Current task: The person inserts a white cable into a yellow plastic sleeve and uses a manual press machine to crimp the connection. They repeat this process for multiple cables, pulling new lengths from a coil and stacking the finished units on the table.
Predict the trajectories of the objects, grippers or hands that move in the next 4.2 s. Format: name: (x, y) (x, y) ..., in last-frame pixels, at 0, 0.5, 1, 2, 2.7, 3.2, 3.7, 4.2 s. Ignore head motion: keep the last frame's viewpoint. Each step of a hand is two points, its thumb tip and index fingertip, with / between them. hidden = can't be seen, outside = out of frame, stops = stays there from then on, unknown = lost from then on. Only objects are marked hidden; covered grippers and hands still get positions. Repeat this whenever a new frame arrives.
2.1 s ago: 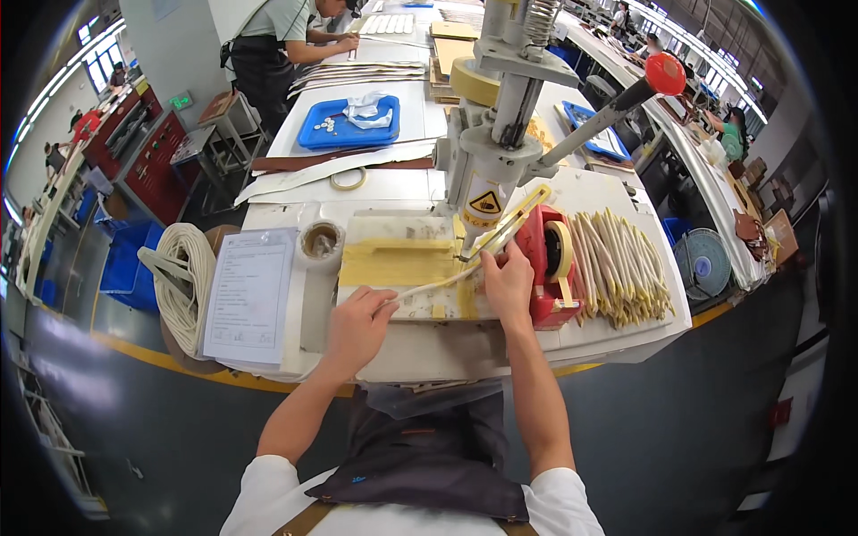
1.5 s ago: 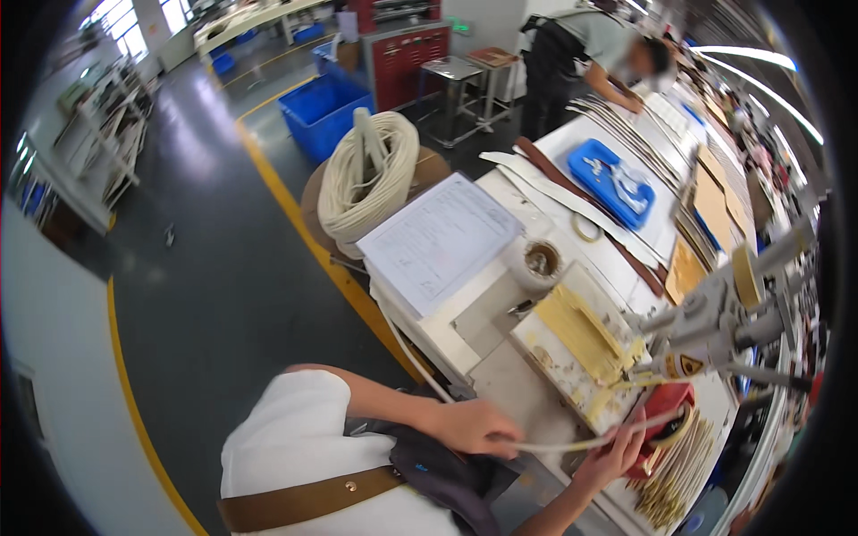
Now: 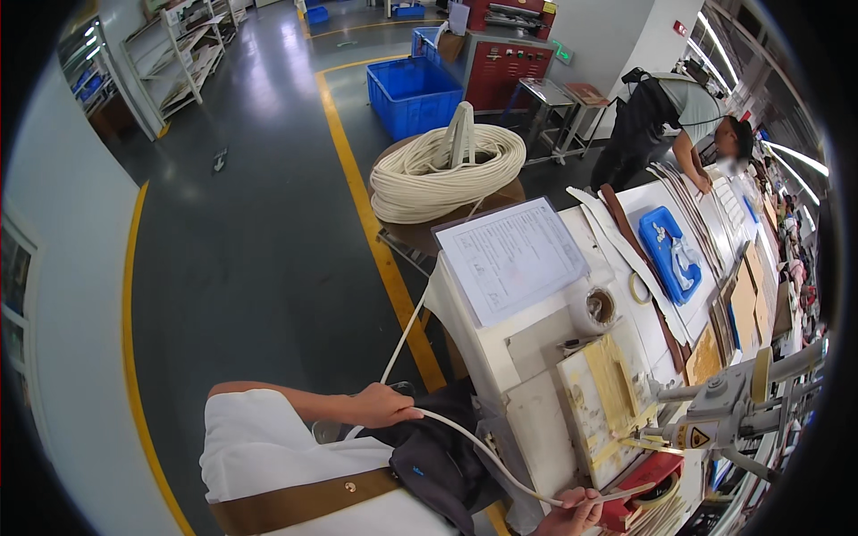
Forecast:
long white cable: (469, 437) (491, 454) (486, 446) (501, 487) (461, 433) (474, 424) (446, 459) (447, 461)
coil of white cable: (446, 174) (460, 171) (467, 170) (467, 178) (455, 174) (458, 172) (454, 169) (449, 175)
round reel turntable with metal spindle: (460, 138) (466, 137) (471, 140) (482, 149) (475, 147) (472, 146) (471, 145) (465, 139)
left hand: (418, 420)/(400, 413) (484, 459)/(483, 452) (451, 371)/(451, 362) (485, 482)/(477, 472) (403, 373)/(392, 365) (380, 384)/(366, 401) (310, 390)/(310, 387) (273, 390)/(264, 387)
right hand: (594, 499)/(584, 493) (495, 466)/(491, 459) outside (554, 494)/(534, 504) outside (587, 527)/(567, 529) (608, 532)/(594, 534) (621, 525)/(604, 528)

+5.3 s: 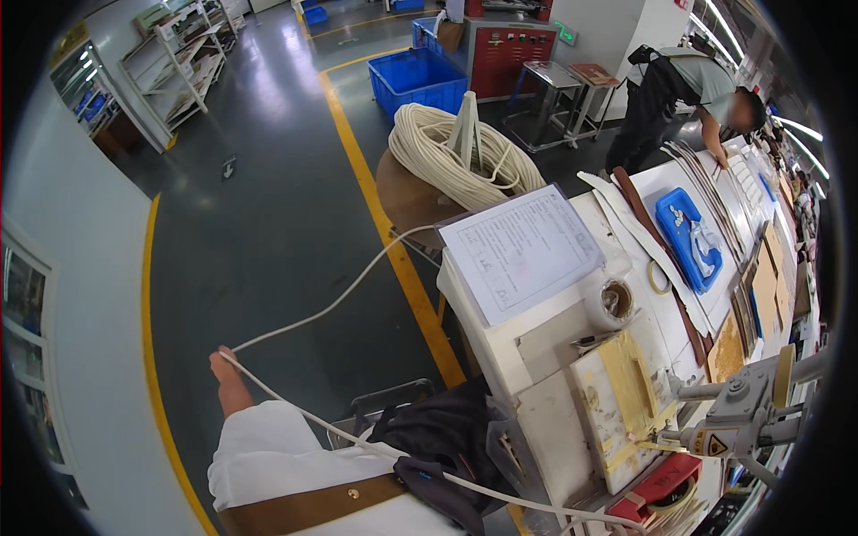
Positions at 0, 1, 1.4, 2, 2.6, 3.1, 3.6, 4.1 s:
long white cable: (375, 448) (418, 365) (449, 356) (446, 345) (443, 350) (486, 385) (571, 456) (605, 435)
left hand: (221, 346)/(227, 354) (314, 264)/(303, 256) (450, 229)/(440, 220) (437, 243)/(424, 236) (375, 264)/(366, 268) (408, 251)/(412, 257) (525, 429)/(533, 423) (579, 429)/(590, 423)
right hand: (616, 510)/(597, 508) (585, 473)/(562, 470) (617, 460)/(594, 457) (623, 445)/(600, 443) (593, 455)/(568, 452) (559, 462)/(542, 446) (616, 480)/(611, 457) (645, 446)/(658, 444)

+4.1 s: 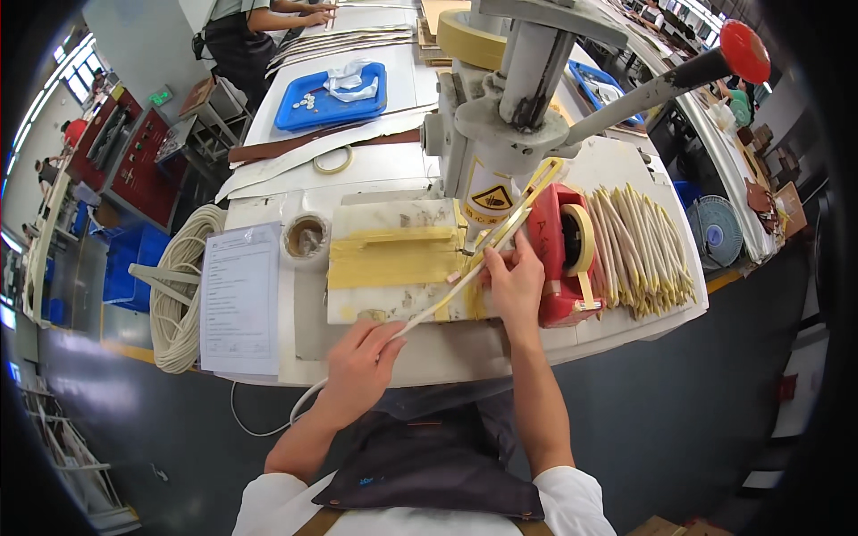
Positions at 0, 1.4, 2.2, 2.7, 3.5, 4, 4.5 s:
long white cable: (436, 307) (472, 269) (471, 264) (467, 259) (471, 257) (460, 267) (425, 257)
press lever with red knob: (664, 88) (664, 88) (664, 88) (664, 88) (657, 85) (601, 225) (645, 90)
left hand: (401, 342)/(400, 329) (417, 308)/(436, 278) (420, 307)/(438, 275) (423, 302)/(438, 277) (420, 301)/(437, 276) (422, 305)/(438, 278) (426, 289)/(421, 275)
right hand: (490, 251)/(503, 228) (498, 234)/(504, 223) stops

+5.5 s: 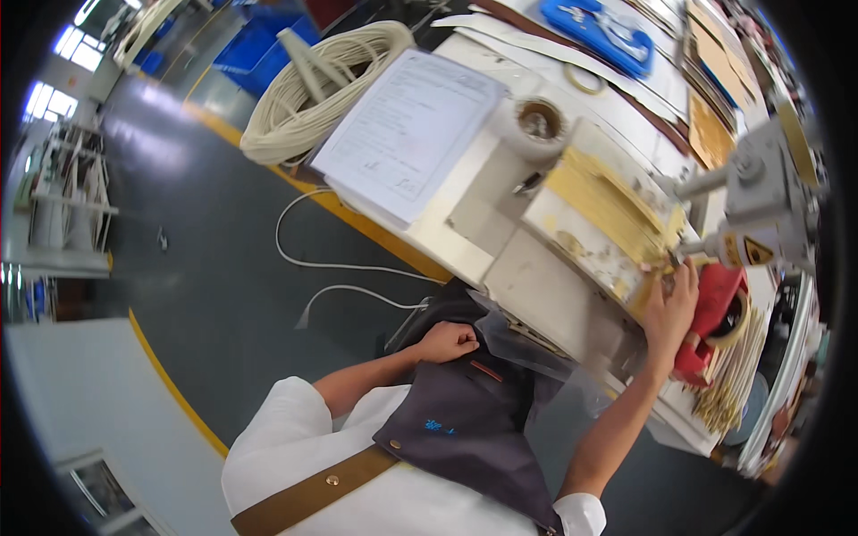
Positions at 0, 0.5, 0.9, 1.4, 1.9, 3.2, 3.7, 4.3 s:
long white cable: (355, 288) (355, 288) (355, 288) (355, 288) (355, 288) (269, 256) (245, 281) (398, 363)
short white cable piece with yellow tips: (691, 265) (687, 267) (771, 401) hidden hidden hidden hidden hidden
left hand: (478, 346)/(471, 344) (471, 336)/(465, 333) (416, 278)/(415, 290) (386, 320)/(385, 324) (411, 316)/(408, 320) (272, 274)/(284, 265) (369, 360)/(368, 346) (378, 276)/(377, 258)
right hand: (667, 281)/(676, 261) (667, 298)/(671, 290) (740, 452)/(740, 463) (731, 412)/(741, 408) (413, 226)/(404, 158) (372, 236)/(356, 193) (250, 318)/(258, 318) (386, 357)/(382, 345)

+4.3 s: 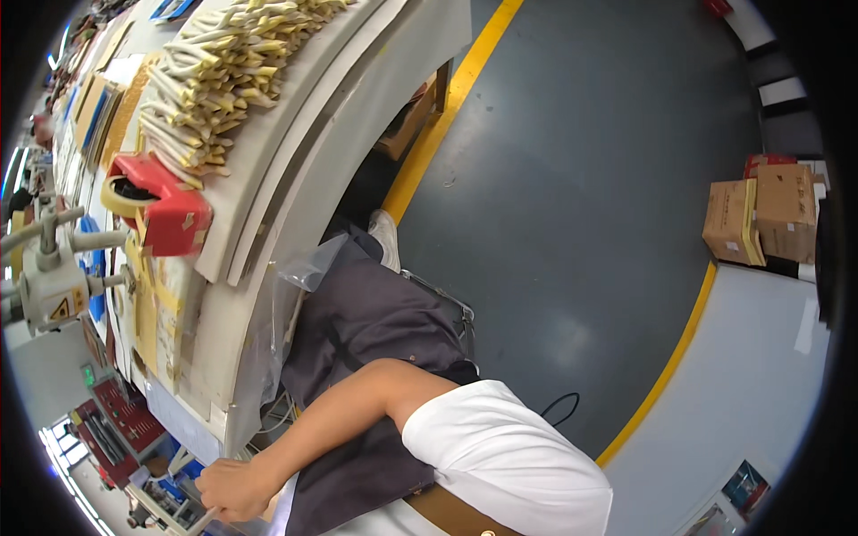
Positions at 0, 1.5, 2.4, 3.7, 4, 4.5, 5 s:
long white cable: (204, 520) (190, 356) (195, 354) (170, 340) (170, 338) (190, 372) (228, 307)
small strip of yellow tape: hidden hidden hidden hidden hidden (156, 205) (142, 191)
left hand: (260, 458)/(256, 453) (209, 405)/(200, 399) (203, 404)/(200, 399) (179, 381)/(176, 376) (180, 383)/(176, 378) (201, 404)/(200, 397) (228, 382)/(238, 372)
right hand: (222, 514)/(233, 505) (166, 308)/(162, 286) (188, 315)/(187, 306) (181, 294)/(172, 293) (181, 297)/(171, 292) (148, 188)/(161, 180) (143, 185)/(163, 186)

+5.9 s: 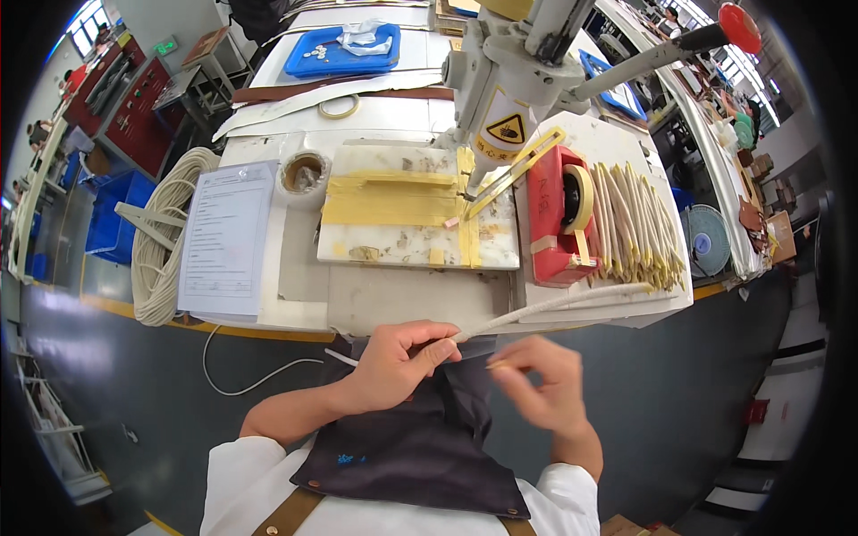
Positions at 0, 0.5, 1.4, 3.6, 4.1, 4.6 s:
long white cable: (489, 324) (487, 342) (504, 368) (503, 363) (463, 329) (452, 256)
small strip of yellow tape: (492, 364) (467, 352) (479, 372) (485, 368) (447, 336) (443, 263)
left hand: (449, 344)/(458, 336) (455, 358)/(465, 341) (482, 380)/(471, 366) (480, 379)/(476, 368) (425, 349)/(434, 348) (390, 312)/(393, 305)
right hand: (496, 367)/(504, 367) (469, 362)/(479, 365) (488, 370)/(491, 364) (485, 378)/(480, 364) (494, 302)/(480, 308) (489, 230)/(501, 206)

